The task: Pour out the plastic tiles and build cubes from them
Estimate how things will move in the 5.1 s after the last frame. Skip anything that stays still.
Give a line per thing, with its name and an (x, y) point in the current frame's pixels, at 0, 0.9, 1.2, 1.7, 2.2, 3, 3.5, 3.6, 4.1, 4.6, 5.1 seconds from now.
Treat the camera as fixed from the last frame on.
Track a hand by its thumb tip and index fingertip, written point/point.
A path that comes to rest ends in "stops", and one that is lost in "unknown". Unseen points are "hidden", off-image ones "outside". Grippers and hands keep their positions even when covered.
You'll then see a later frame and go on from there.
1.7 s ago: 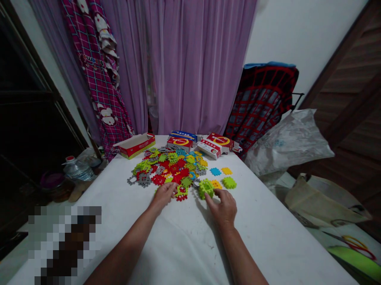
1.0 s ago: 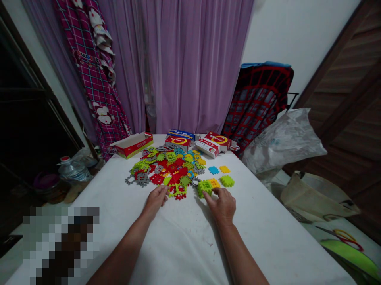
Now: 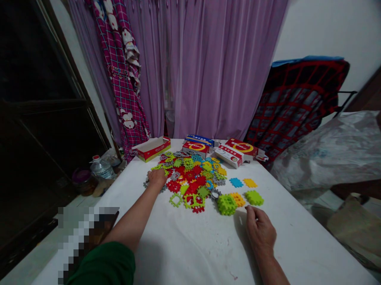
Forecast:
lime green window tile: (160, 169) (202, 198) (208, 204) (229, 200) stops
lime green window tile: hidden hidden hidden hidden hidden hidden hidden hidden (159, 168) (203, 194) (219, 205)
left hand: (166, 176)/(164, 176) (200, 197)/(197, 196) (204, 202)/(203, 201) (201, 197)/(201, 195) (221, 208)/(218, 197) (209, 201)/(206, 191) (165, 173)/(166, 171) (163, 171)/(164, 168) (171, 168)/(171, 169) (201, 191)/(198, 195) (214, 206)/(211, 208)
right hand: (249, 206)/(246, 209) (218, 211)/(219, 201) (213, 215)/(216, 202) (231, 206)/(238, 207) (232, 205)/(239, 206) (245, 207)/(241, 204) (248, 206)/(244, 205) (248, 207)/(245, 206) (249, 207)/(244, 205) (227, 211)/(228, 205) (228, 208)/(226, 203)

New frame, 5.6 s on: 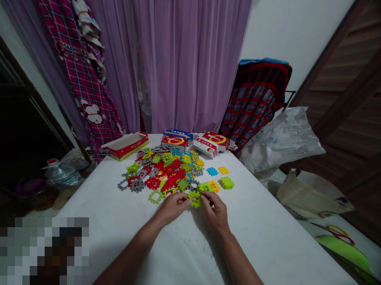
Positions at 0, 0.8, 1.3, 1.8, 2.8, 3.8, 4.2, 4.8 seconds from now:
lime green window tile: (195, 199) (196, 194) (206, 188) stops
olive green solid tile: hidden hidden hidden hidden hidden (147, 161) (175, 169) (200, 181)
left hand: (193, 200)/(188, 204) (196, 198)/(191, 202) (182, 186)/(182, 192) (177, 185)/(176, 189) (137, 171)/(134, 168) (152, 165)/(151, 163) (168, 171)/(175, 169) (190, 182)/(196, 183)
right hand: (202, 196)/(200, 194) (197, 205)/(202, 201) (207, 194)/(214, 194) (206, 194)/(214, 194) (224, 193)/(225, 193) (225, 192)/(225, 193) (226, 190)/(225, 191) (199, 191)/(199, 179)

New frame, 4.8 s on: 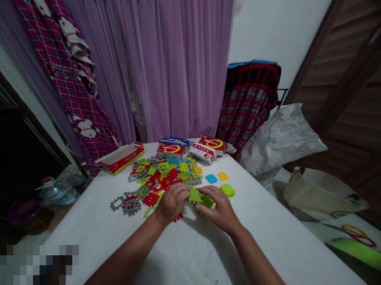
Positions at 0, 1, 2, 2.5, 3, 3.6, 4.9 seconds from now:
olive green solid tile: (195, 196) (244, 189) (240, 188) (240, 188) (240, 188) (240, 188) hidden
olive green solid tile: (180, 197) (180, 197) (180, 197) (179, 196) (198, 193) (212, 192) (240, 187)
left hand: (186, 196)/(192, 196) (162, 187)/(162, 174) (181, 204)/(177, 199) (177, 197)/(177, 199) (194, 192)/(191, 198) (202, 192)/(199, 194) (154, 193)/(156, 190)
right hand: (196, 205)/(195, 191) (243, 192)/(250, 195) (243, 192)/(249, 193) (250, 193)/(250, 192) (217, 200)/(216, 193) (219, 199)/(222, 196) (242, 192)/(248, 194)

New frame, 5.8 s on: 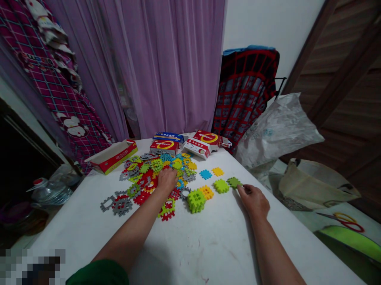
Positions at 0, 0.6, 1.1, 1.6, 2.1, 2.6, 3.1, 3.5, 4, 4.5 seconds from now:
lime green solid tile: hidden (178, 163) (185, 167) (200, 186) (225, 179) (221, 183) stops
left hand: (176, 178)/(176, 177) (173, 168)/(176, 171) (182, 168)/(181, 170) (200, 188)/(194, 189) (200, 179)/(196, 178) (157, 183)/(156, 181) (154, 183)/(153, 181) (148, 179)/(149, 177) (153, 167)/(153, 164) (153, 168)/(153, 168)
right hand: (239, 186)/(242, 188) (240, 186)/(242, 188) (238, 184)/(236, 184) (202, 198)/(208, 187) (224, 186)/(230, 181) (223, 189)/(229, 184) (222, 190)/(230, 185) (227, 187)/(231, 185) stops

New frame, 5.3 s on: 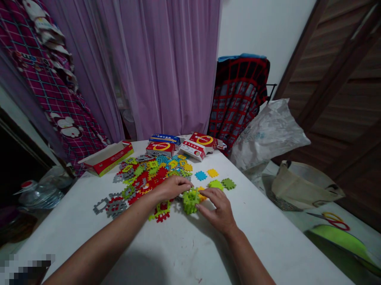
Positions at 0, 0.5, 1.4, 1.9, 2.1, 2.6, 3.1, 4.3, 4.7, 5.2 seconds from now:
green open frame tile: (193, 192) (203, 189) (241, 182) stops
green solid tile: hidden hidden hidden hidden hidden (131, 168) (146, 174) (195, 188) (196, 188) (243, 193)
left hand: (191, 188)/(193, 189) (189, 187)/(191, 181) (152, 200)/(154, 192) (146, 198)/(150, 191) (138, 190)/(140, 185) (139, 177)/(136, 176) (143, 178)/(143, 181) (193, 193)/(186, 203) (196, 194)/(188, 204) (161, 189)/(160, 186)
right hand: (197, 203)/(198, 193) (207, 195)/(207, 188) (241, 184)/(247, 185) (239, 185)/(248, 185) (243, 187)/(250, 187) (246, 189)/(247, 188) (246, 186)/(246, 184) (196, 200)/(202, 193) (197, 200)/(202, 194) (243, 198)/(249, 201)

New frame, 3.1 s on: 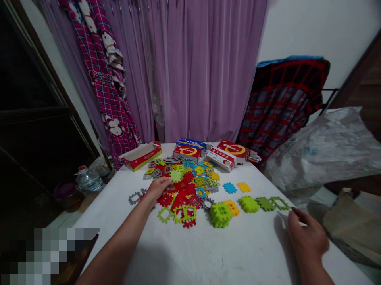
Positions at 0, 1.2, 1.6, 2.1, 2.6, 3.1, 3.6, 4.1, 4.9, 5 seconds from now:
green solid tile: (176, 176) (231, 200) (232, 200) (288, 218) (280, 219) stops
lime green window tile: hidden hidden hidden hidden hidden hidden hidden (177, 173) (210, 216) (211, 218)
left hand: (174, 179)/(172, 182) (227, 205)/(218, 213) (231, 207)/(220, 216) (192, 194)/(189, 190) (173, 191)/(173, 187) (160, 183)/(162, 180) (177, 173)/(180, 169) (175, 169)/(177, 170) (208, 224)/(204, 228) (208, 224)/(205, 228)
right hand: (291, 211)/(290, 208) (229, 214)/(236, 207) (230, 213)/(237, 208) (287, 225)/(294, 230) (286, 229)/(292, 230) (284, 220)/(286, 218) (269, 218)/(269, 214) (269, 217)/(267, 212) (219, 233)/(219, 226) (221, 232)/(221, 224)

